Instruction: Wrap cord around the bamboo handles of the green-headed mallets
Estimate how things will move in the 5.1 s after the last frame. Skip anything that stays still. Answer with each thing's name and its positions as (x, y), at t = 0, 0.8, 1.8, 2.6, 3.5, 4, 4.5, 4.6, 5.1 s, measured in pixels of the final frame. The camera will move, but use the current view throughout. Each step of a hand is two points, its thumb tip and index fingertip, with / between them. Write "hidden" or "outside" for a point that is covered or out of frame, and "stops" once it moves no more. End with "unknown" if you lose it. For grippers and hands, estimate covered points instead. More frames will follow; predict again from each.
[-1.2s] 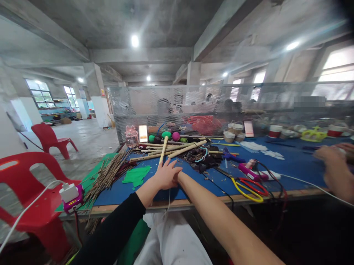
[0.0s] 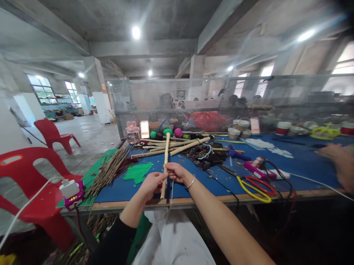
thin pale cord: (172, 194) (172, 195) (172, 196) (172, 195) (206, 217) (245, 211) (194, 199) (193, 199) (193, 209)
left hand: (168, 174)/(167, 179) (167, 173)/(170, 175) (166, 173)/(170, 176) (167, 173)/(165, 178) (160, 171)/(158, 174) (160, 170)/(158, 175) (161, 172)/(159, 175) stops
right hand: (165, 166)/(166, 168) (166, 165)/(166, 168) (165, 165)/(164, 168) (163, 167)/(165, 169) outside unknown

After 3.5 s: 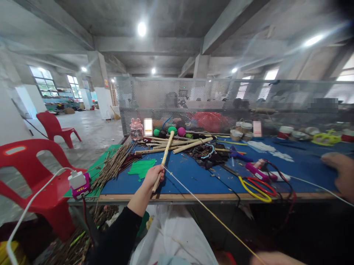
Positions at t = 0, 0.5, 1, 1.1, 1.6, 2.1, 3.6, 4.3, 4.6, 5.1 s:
green-headed bamboo mallet: (165, 156) (165, 157) (164, 157) (165, 158) (166, 157) (165, 157) (166, 157) (172, 159) stops
thin pale cord: (210, 212) (248, 207) (197, 195) (196, 195) (197, 204) (194, 195) (199, 211) (203, 210) (204, 208) (204, 207)
left hand: (164, 167)/(163, 170) (165, 167)/(163, 171) (166, 168)/(164, 171) (166, 168)/(164, 170) (166, 168)/(166, 169) (165, 164)/(163, 169) (167, 165)/(165, 168) (170, 168)/(173, 167) (170, 165)/(174, 162) (169, 169)/(175, 166)

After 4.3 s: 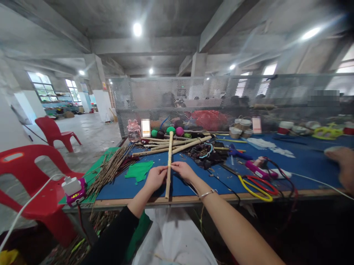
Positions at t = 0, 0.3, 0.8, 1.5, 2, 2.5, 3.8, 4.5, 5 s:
green-headed bamboo mallet: (169, 160) (169, 160) (169, 160) (170, 158) (175, 155) (177, 154) (171, 160) stops
thin pale cord: (202, 212) (202, 210) (202, 209) (202, 212) (201, 210) (200, 211) (199, 198) stops
left hand: (167, 170)/(170, 168) (167, 166)/(171, 162) (167, 170)/(173, 167) (175, 158)/(177, 160) (179, 154)/(181, 159) (179, 150)/(182, 153) (175, 170)/(174, 173) (175, 172)/(176, 175) (192, 193)/(201, 178)
right hand: (170, 167)/(167, 167) (169, 168)/(167, 169) (170, 168)/(168, 171) (173, 166)/(175, 169) (176, 160)/(173, 162) unknown

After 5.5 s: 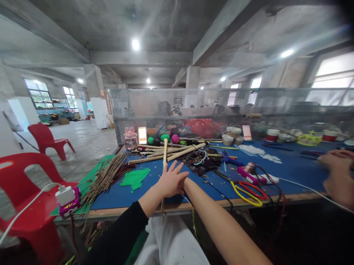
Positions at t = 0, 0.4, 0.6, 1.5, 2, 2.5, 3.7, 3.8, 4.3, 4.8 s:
thin pale cord: (193, 211) (192, 207) (192, 208) (189, 209) (188, 209) (188, 208) (188, 209) (188, 209) (185, 204) (185, 204)
left hand: (183, 191)/(187, 172) (173, 180)/(167, 187) (173, 179)/(174, 184) (170, 180)/(171, 184) (169, 180)/(169, 183) (166, 177)/(168, 179) (168, 178)/(170, 182) (171, 178)/(169, 183) stops

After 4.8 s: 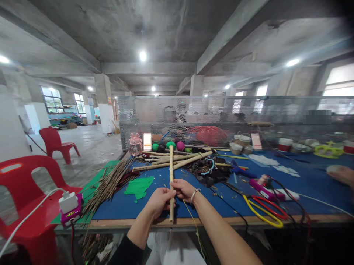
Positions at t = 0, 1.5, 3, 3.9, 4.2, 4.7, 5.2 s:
left hand: (177, 191)/(174, 197) (175, 191)/(175, 195) (172, 187)/(172, 187) (177, 193)/(176, 198) (177, 194)/(177, 199) (177, 195)/(178, 199) (177, 195)/(170, 197)

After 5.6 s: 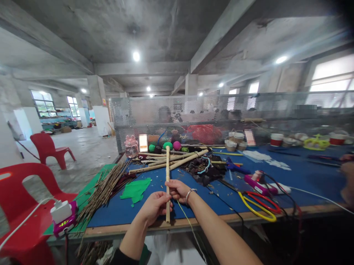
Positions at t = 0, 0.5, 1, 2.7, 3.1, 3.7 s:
left hand: (171, 196)/(170, 200) (172, 192)/(169, 197) (171, 193)/(172, 197) (165, 184)/(166, 189) unknown

